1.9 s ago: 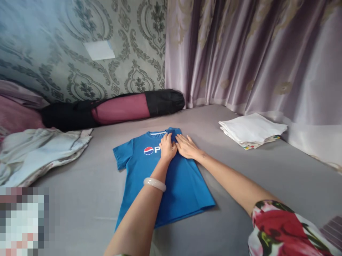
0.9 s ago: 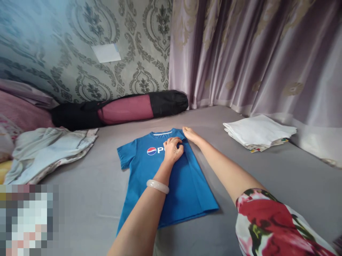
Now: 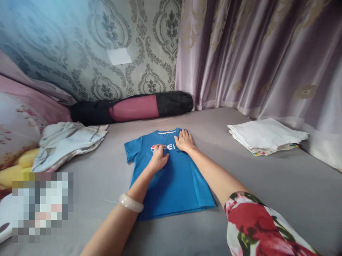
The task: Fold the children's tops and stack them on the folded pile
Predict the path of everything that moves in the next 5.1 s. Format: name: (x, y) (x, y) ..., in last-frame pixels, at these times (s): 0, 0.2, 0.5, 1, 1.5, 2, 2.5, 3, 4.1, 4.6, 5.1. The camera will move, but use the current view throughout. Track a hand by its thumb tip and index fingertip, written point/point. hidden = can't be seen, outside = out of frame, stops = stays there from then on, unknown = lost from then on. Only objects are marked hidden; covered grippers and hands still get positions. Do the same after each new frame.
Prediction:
left hand: (167, 154)/(167, 147) (157, 173)/(154, 162) (154, 178)/(149, 165) (154, 180)/(149, 168) (154, 181)/(148, 169) (155, 182)/(150, 169) (156, 183)/(150, 170) (156, 181)/(150, 169) (157, 181)/(151, 168) (135, 173)/(135, 170) (132, 177)/(130, 184)
right hand: (176, 135)/(181, 131) (173, 135)/(179, 130) (173, 137)/(179, 132) (173, 135)/(179, 131) (182, 143)/(184, 136) (184, 167)/(188, 154) (182, 185)/(186, 167) (178, 145)/(181, 139) (152, 139)/(156, 132) (148, 139)/(149, 135) unknown

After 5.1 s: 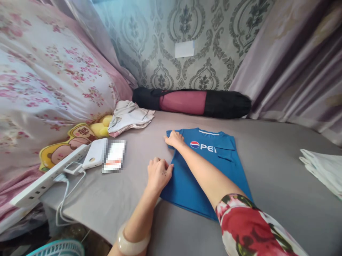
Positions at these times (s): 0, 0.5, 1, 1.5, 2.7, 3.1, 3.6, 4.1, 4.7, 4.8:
blue Pepsi children's T-shirt: (203, 171) (204, 171) (211, 173) (212, 172) stops
left hand: (172, 164)/(168, 169) (172, 169)/(170, 172) (185, 169)/(180, 170) (189, 167)/(184, 174) (193, 197)/(187, 194) (195, 188)/(188, 193) (198, 182)/(194, 166) (200, 187)/(196, 167) (193, 176)/(191, 165) (194, 178)/(192, 165)

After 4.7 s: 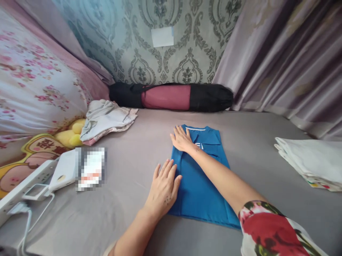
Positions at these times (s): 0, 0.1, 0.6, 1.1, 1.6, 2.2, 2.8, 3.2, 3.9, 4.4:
left hand: (181, 179)/(178, 166) (182, 180)/(179, 166) (185, 184)/(181, 169) (165, 164)/(165, 161) (156, 160)/(153, 159) (156, 161)/(154, 160) (161, 162)/(160, 160) (185, 187)/(183, 168) stops
right hand: (171, 135)/(174, 129) (171, 139)/(174, 132) (171, 142)/(174, 134) (196, 132)/(195, 131) (197, 133)/(195, 132) (183, 138)/(178, 136) (183, 128)/(182, 124) (171, 138)/(177, 131) (171, 134)/(175, 128) (173, 134)/(177, 128)

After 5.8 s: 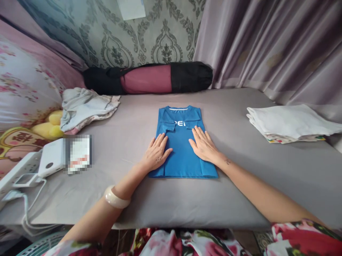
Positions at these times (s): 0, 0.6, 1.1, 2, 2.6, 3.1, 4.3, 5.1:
left hand: (172, 150)/(168, 138) (163, 179)/(165, 167) (162, 178)/(165, 176) (158, 159)/(158, 155) (160, 151)/(160, 150) (157, 151)/(158, 144) (175, 159)/(175, 147) (167, 152)/(166, 140)
right hand: (191, 140)/(193, 130) (204, 169)/(198, 164) (203, 178)/(196, 164) (208, 159)/(204, 155) (210, 154)/(207, 149) (213, 154)/(210, 146) (187, 164)/(182, 151) (196, 154)/(196, 138)

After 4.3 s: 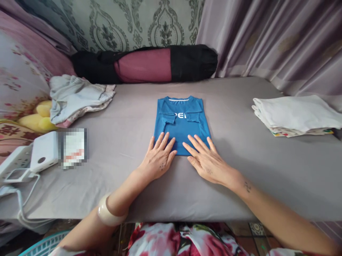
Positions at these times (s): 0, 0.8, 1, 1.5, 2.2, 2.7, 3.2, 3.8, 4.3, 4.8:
blue Pepsi children's T-shirt: (182, 127) (182, 127) (182, 127) (182, 127) (182, 127) (182, 127) (182, 126) (183, 129) (185, 135) (183, 126)
left hand: (175, 153)/(176, 140) (167, 145)/(165, 133) (167, 146)/(164, 133) (162, 144)/(160, 133) (171, 155)/(172, 146) (171, 151)/(172, 151) (166, 150)/(169, 148) (152, 153)/(166, 147) (158, 142)/(159, 142) (160, 116)/(161, 119)
right hand: (188, 158)/(183, 145) (198, 148)/(198, 131) (198, 148)/(199, 133) (200, 147)/(202, 131) (196, 150)/(193, 141) (194, 155)/(189, 150) (205, 149)/(197, 144) (226, 156)/(203, 147) (217, 144)/(209, 143) (205, 115)/(203, 115)

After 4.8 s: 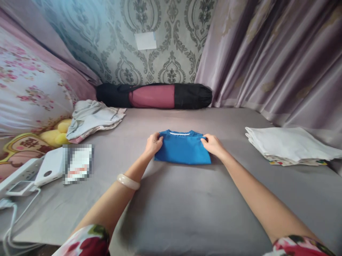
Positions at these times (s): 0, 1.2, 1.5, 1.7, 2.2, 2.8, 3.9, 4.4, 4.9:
left hand: (162, 137)/(163, 140) (163, 131)/(161, 132) (178, 139)/(174, 132) (180, 143)/(176, 135) (180, 141)/(176, 137) (181, 139)/(181, 133) (174, 134)/(169, 129) (171, 135)/(166, 130) (173, 142)/(167, 135)
right hand: (202, 139)/(201, 139) (202, 132)/(203, 133) (187, 137)/(187, 131) (182, 143)/(182, 134) (183, 142)/(182, 135) unknown

